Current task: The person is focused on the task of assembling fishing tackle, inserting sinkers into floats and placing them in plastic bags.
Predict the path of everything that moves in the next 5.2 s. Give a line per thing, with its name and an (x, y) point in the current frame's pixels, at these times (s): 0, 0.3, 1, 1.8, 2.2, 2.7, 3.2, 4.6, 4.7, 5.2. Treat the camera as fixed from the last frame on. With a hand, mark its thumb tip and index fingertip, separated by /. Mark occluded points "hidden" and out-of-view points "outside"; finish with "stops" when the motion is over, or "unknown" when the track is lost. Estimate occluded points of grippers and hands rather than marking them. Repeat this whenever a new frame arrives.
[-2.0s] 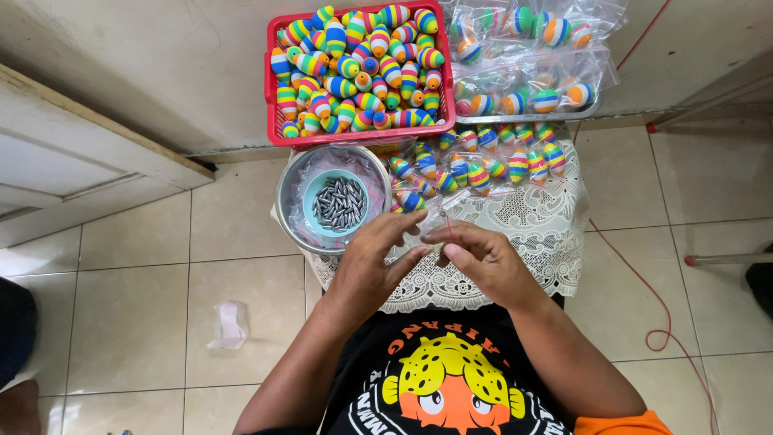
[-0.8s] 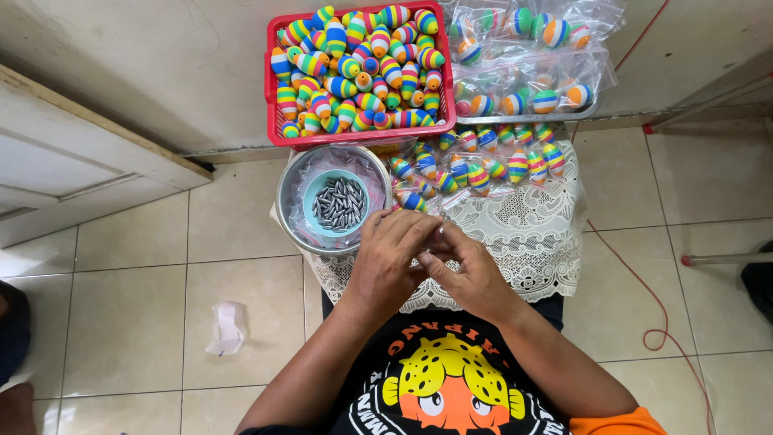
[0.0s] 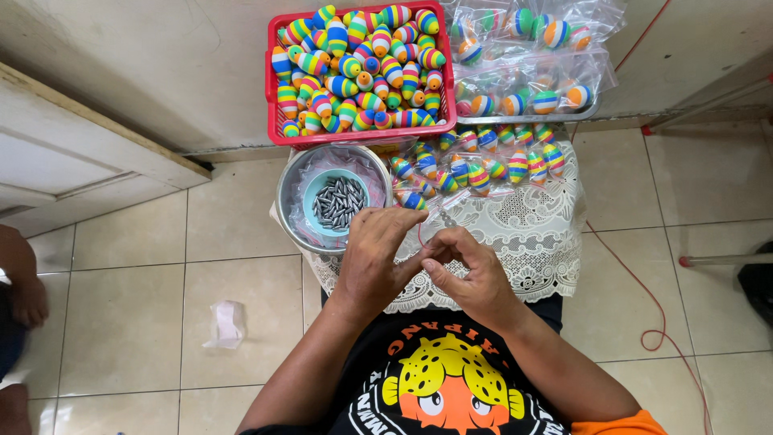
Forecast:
rainbow striped fishing float: (431, 58) (431, 58) (431, 58) (431, 58) (431, 58) (432, 62) (438, 74) (420, 189) (421, 186) (427, 185)
small clear zip bag: (432, 230) (431, 229) (428, 234) (392, 228) (381, 225) (381, 219) (381, 212) (430, 221) (433, 220) (435, 217)
left hand: (431, 246)/(427, 213) (431, 247)/(427, 214) (434, 249)/(431, 215) (416, 241)/(404, 208) (403, 235)/(395, 206) (402, 229)/(395, 199) (403, 223)/(391, 189) (445, 221)/(443, 206) (447, 220)/(445, 202) (447, 213)/(447, 199)
right hand: (426, 260)/(428, 247) (424, 262)/(427, 247) (423, 258)/(421, 228) (443, 142)/(455, 115) (429, 82)/(441, 44) (428, 75)/(440, 53) (433, 95)/(444, 68) (515, 208)/(485, 201) (501, 217)/(472, 212) (489, 225)/(464, 220)

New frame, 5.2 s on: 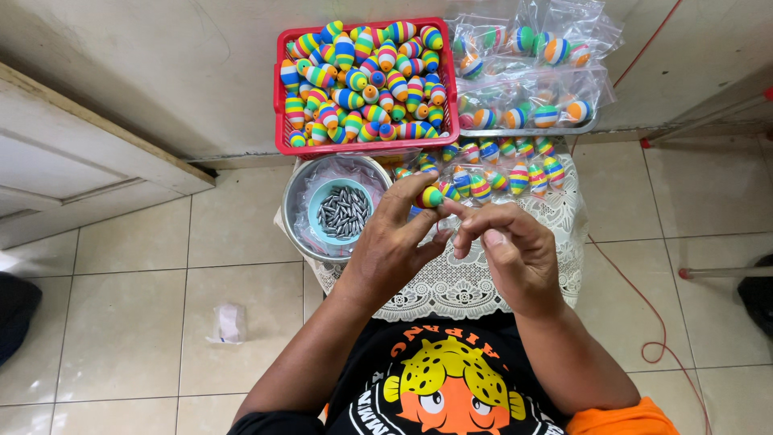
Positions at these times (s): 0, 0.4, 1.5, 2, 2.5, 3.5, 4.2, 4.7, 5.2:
rainbow striped fishing float: (430, 196) (432, 199) (433, 205) (432, 201) (429, 202) (434, 212) (482, 221) (462, 229) (450, 229)
small clear zip bag: (437, 227) (437, 231) (445, 235) (441, 230) (437, 228) (439, 251) (430, 238) (436, 240) (443, 229)
left hand: (449, 223)/(449, 209) (449, 228)/(450, 216) (455, 235)/(454, 222) (452, 223)/(453, 213) (445, 222)/(447, 215) (460, 256)/(460, 233) (449, 251)/(450, 214) (455, 251)/(455, 208) (454, 245)/(457, 204)
right hand: (489, 236)/(465, 230) (470, 247)/(447, 243) (501, 243)/(475, 242) (496, 250)/(469, 251) (523, 224)/(495, 232) (449, 207)/(428, 203) (487, 234)/(492, 201) (476, 239)/(470, 212) (463, 240)/(464, 222)

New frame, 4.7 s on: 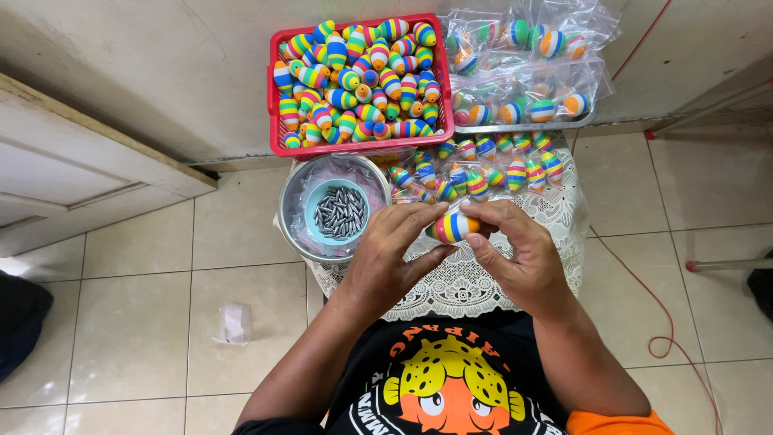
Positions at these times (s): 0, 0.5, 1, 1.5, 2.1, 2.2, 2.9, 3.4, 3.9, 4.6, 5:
rainbow striped fishing float: (454, 226) (442, 227) (426, 225) (413, 225) (407, 227) (412, 230) (433, 236) (432, 232) (432, 225) (434, 241) (430, 243)
small clear zip bag: (430, 238) (437, 227) (428, 225) (422, 225) (419, 226) (421, 226) (433, 231) (434, 227) (433, 224) (435, 236) (431, 240)
left hand: (450, 248)/(448, 205) (449, 242)/(450, 201) (446, 233)/(436, 184) (439, 239)/(423, 197) (436, 235)/(425, 209) (432, 230)/(427, 211) (436, 228)/(426, 227) (436, 221)/(428, 215) (426, 207)/(423, 198) (437, 221)/(435, 220) (435, 219)/(436, 220)
right hand: (470, 235)/(464, 208) (458, 237)/(459, 218) (449, 231)/(449, 226) (449, 233)/(444, 228) (441, 238)/(441, 243) (448, 235)/(444, 238) (453, 234)/(453, 238) (449, 229)/(452, 209) (450, 225)/(449, 223) (441, 226)/(442, 224) (437, 228)/(436, 225)

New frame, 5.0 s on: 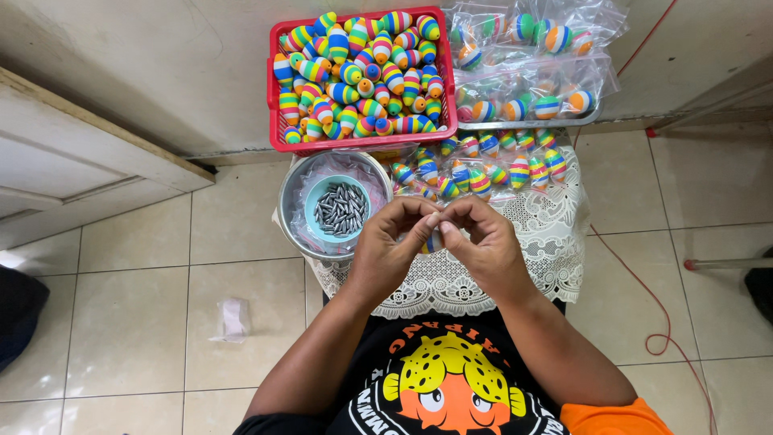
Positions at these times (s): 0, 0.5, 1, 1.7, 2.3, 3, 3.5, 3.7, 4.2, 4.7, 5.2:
rainbow striped fishing float: (432, 242) (433, 244) (434, 248) (422, 226) (437, 257) (468, 220) (450, 157) stops
small clear zip bag: (434, 238) (434, 239) (434, 242) (425, 225) (439, 253) (469, 217) (452, 158) (451, 158) stops
left hand: (437, 217)/(438, 218) (438, 216)/(437, 217) (438, 221)/(436, 222) (414, 208)/(414, 212) (440, 243)/(439, 245) (435, 261)/(423, 232) (434, 248)/(423, 218) (431, 248)/(421, 219) (432, 248)/(420, 219) stops
right hand: (439, 226)/(439, 223) (440, 225)/(439, 222) (439, 228)/(441, 229) (441, 227)/(443, 230) (443, 259)/(445, 247) (490, 224)/(490, 225) (454, 175)/(458, 172) (459, 175)/(460, 169) (454, 174)/(450, 164) (449, 174)/(448, 166) (453, 178)/(450, 170)

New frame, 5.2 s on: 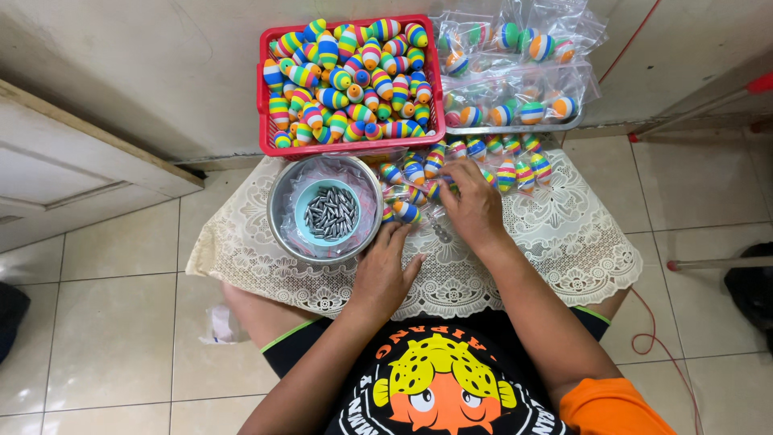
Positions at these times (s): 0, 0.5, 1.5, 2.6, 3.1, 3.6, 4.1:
left hand: (425, 256)/(412, 225) (423, 260)/(410, 230) (421, 266)/(409, 230) (389, 254)/(392, 225) (314, 163)/(314, 165) (308, 176)/(306, 178) (282, 183)/(285, 178)
right hand: (442, 181)/(440, 174) (454, 192)/(451, 187) (411, 245)/(409, 230) (407, 254)/(399, 235) (403, 256)/(399, 245) (402, 257)/(402, 249) (402, 257)/(401, 251)

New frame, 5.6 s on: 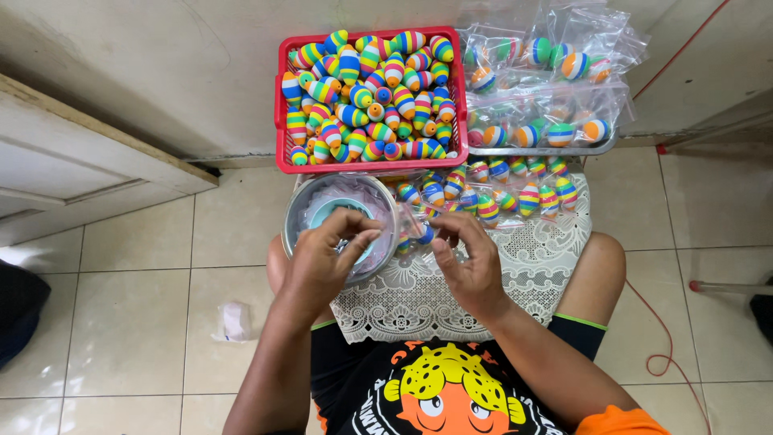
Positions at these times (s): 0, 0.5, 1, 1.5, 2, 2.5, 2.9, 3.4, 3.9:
small clear zip bag: (399, 226) (415, 232) (426, 234) (427, 233) (421, 230) (421, 235) (421, 243) (431, 243) (427, 249)
left hand: (377, 234)/(375, 230) (399, 229)/(399, 219) (423, 238)/(427, 231) (418, 234)/(419, 227) (406, 227)/(408, 225) (406, 233)/(409, 227) (441, 265)/(434, 213) (433, 249)/(434, 228) (441, 270)/(444, 222)
right hand: (442, 241)/(431, 226) (439, 216)/(426, 218) (441, 219)/(431, 222) (443, 221)/(432, 225) (439, 231)/(433, 220) (435, 233)/(433, 231) (432, 231)/(437, 249) (458, 236)/(448, 225) (440, 249)/(427, 244)

